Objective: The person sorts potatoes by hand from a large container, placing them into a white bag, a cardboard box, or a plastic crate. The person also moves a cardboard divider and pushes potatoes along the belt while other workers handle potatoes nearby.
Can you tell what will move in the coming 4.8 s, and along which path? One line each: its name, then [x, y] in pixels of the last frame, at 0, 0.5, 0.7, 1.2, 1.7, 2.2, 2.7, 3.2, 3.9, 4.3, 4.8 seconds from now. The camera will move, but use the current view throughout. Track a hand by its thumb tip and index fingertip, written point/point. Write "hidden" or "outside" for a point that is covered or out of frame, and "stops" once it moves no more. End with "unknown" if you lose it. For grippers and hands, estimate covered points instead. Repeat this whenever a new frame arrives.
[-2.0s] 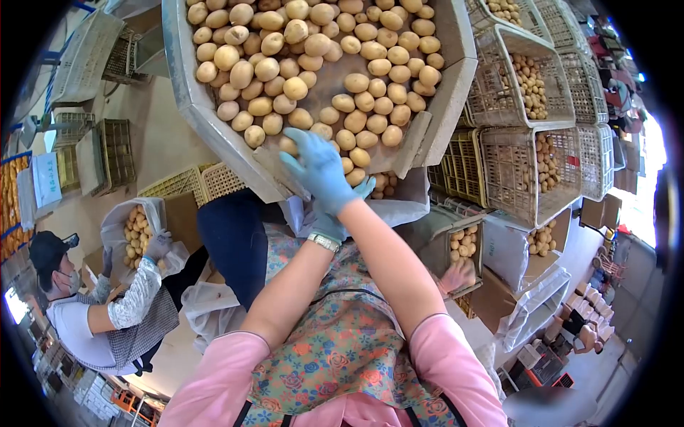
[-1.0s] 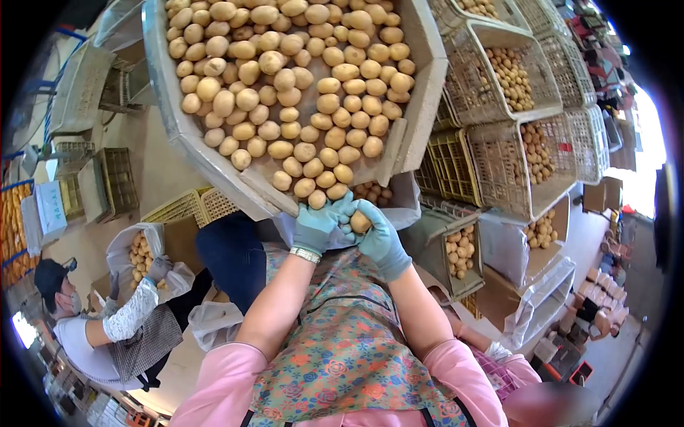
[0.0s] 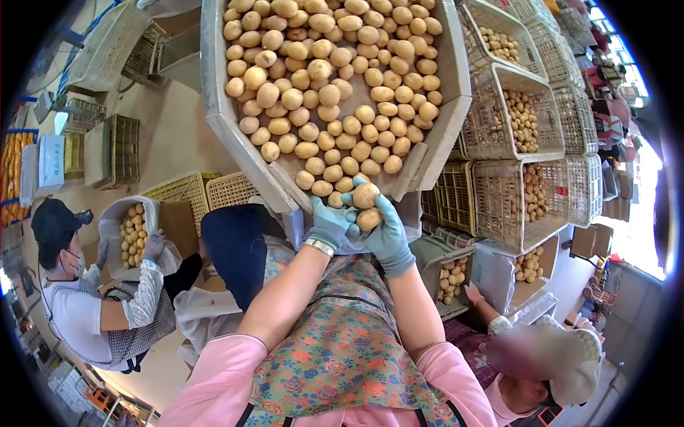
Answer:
oval yellow potato: [369, 220] [352, 232] [287, 236] hidden hidden hidden hidden hidden hidden hidden hidden
round yellow potato: [366, 195] [350, 205] [274, 216] hidden hidden hidden hidden hidden hidden hidden hidden
left hand: [315, 186]/[345, 187] [316, 194]/[355, 188] [314, 196]/[349, 183] [327, 192]/[344, 183] [328, 205]/[343, 191] [320, 199]/[336, 188] [347, 211]/[348, 191] [331, 195]/[343, 182] [324, 193]/[339, 186] [333, 194]/[347, 189] [354, 198]/[353, 188]
right hand: [387, 192]/[355, 183] [369, 210]/[348, 186] [286, 206]/[268, 208] [193, 177]/[184, 171] [336, 190]/[340, 169] [363, 157]/[375, 140] [352, 207]/[350, 183] [349, 264]/[349, 248] [377, 300]/[376, 299] [369, 291]/[366, 291] [372, 298]/[370, 295]

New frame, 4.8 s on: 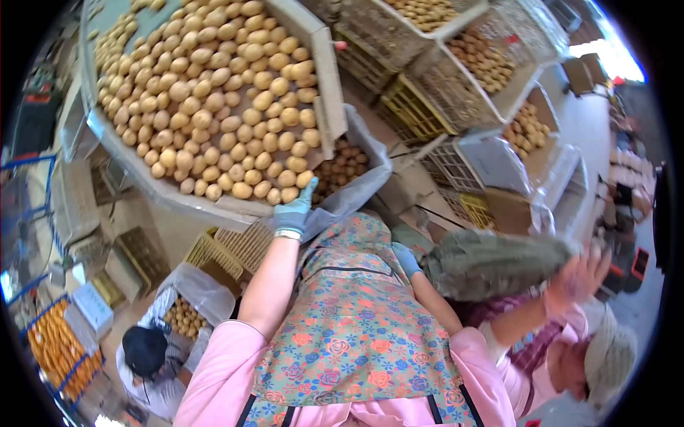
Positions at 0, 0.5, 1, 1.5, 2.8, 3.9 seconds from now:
round yellow potato: hidden hidden hidden hidden [352, 253] [87, 214]
left hand: [297, 181]/[295, 172] [280, 183]/[295, 173] [281, 193]/[295, 184] [276, 201]/[288, 192] [281, 179]/[291, 166] [287, 178]/[296, 162]
right hand: [388, 248]/[387, 245] [392, 250]/[391, 246] [321, 188]/[318, 181] [317, 176]/[318, 175] [344, 272]/[365, 215] [125, 245]/[129, 236]

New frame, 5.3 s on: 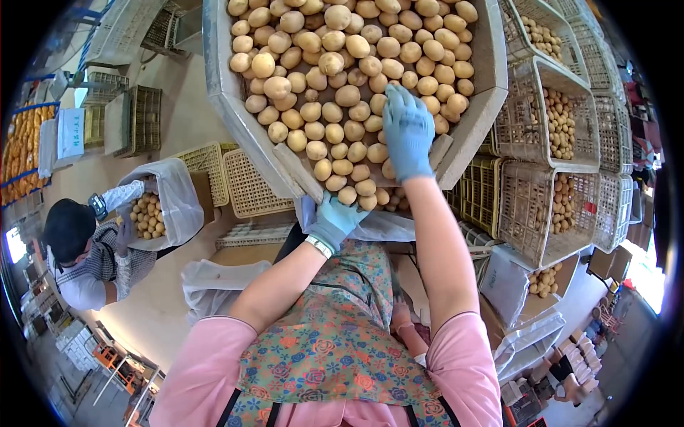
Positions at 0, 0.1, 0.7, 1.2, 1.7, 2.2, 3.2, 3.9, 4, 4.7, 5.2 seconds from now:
left hand: [336, 189]/[353, 177] [330, 183]/[352, 176] [339, 183]/[356, 173] [351, 195]/[362, 184] [331, 181]/[352, 172] [330, 182]/[350, 171] [334, 181]/[355, 172] [331, 179]/[357, 166] [330, 183]/[353, 166] stops
right hand: [385, 104]/[387, 93] [388, 93]/[390, 84] [360, 98]/[359, 92] [305, 95]/[309, 92] [431, 87]/[436, 74] [507, 115]/[514, 101] [467, 270]/[467, 269] [434, 228]/[431, 219] [381, 209]/[376, 188] [444, 267]/[451, 253] [335, 197]/[322, 178]

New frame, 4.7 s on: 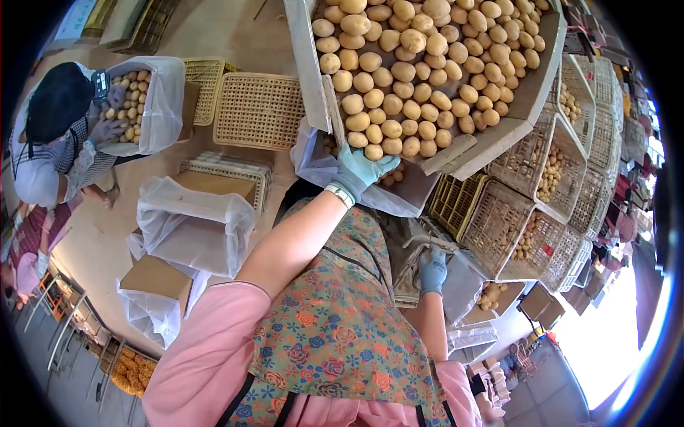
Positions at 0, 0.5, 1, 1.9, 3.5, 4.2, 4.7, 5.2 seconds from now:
cardboard divider strip: [448, 154] [448, 154] [448, 154] [445, 160] hidden [456, 176] [472, 149] [472, 156]
left hand: [350, 133]/[380, 128] [348, 135]/[369, 129] [343, 138]/[365, 127] [400, 172]/[383, 136] unknown
right hand: [421, 250]/[431, 239] [362, 147]/[360, 125] [364, 143]/[377, 115] [465, 151]/[464, 137] unknown

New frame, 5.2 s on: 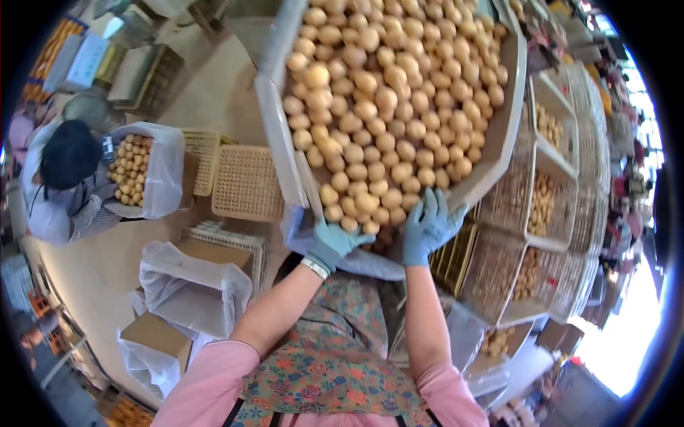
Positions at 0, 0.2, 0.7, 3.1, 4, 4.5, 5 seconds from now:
cardboard divider strip: [449, 208] [440, 206] [427, 211] stops
left hand: [324, 206]/[351, 198] [352, 219]/[358, 197] [325, 207]/[351, 198] [328, 205]/[354, 200] [323, 206]/[348, 196] [341, 227]/[339, 220] [325, 213]/[332, 208]
right hand: [423, 204]/[430, 191] [421, 203]/[429, 190] [354, 233]/[350, 224] [584, 176]/[572, 163] [404, 309]/[415, 299] [337, 226]/[354, 210] [333, 222]/[345, 221]

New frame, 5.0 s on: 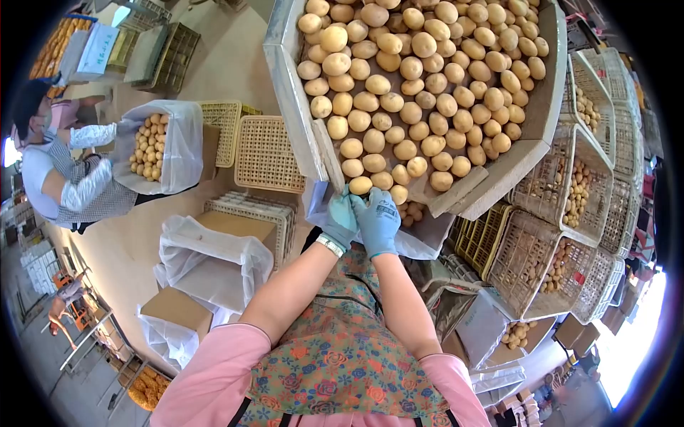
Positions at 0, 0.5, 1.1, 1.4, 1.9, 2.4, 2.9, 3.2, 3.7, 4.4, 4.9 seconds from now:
left hand: [348, 187]/[356, 182] [349, 179]/[372, 166] [354, 177]/[382, 167] [351, 182]/[377, 170] [338, 210]/[355, 209] [332, 232]/[338, 222] [348, 171]/[380, 162] [355, 187]/[373, 170] [350, 175]/[380, 163] [350, 177]/[376, 168] [345, 179]/[371, 165]
right hand: [357, 198]/[370, 196] [523, 238]/[520, 233] [413, 232]/[417, 212] [372, 180]/[364, 154] [362, 175]/[347, 155] [362, 177]/[348, 158] [402, 143]/[424, 124] [369, 203]/[369, 185] [396, 182]/[402, 155] [396, 181]/[400, 156] [371, 188]/[363, 163]

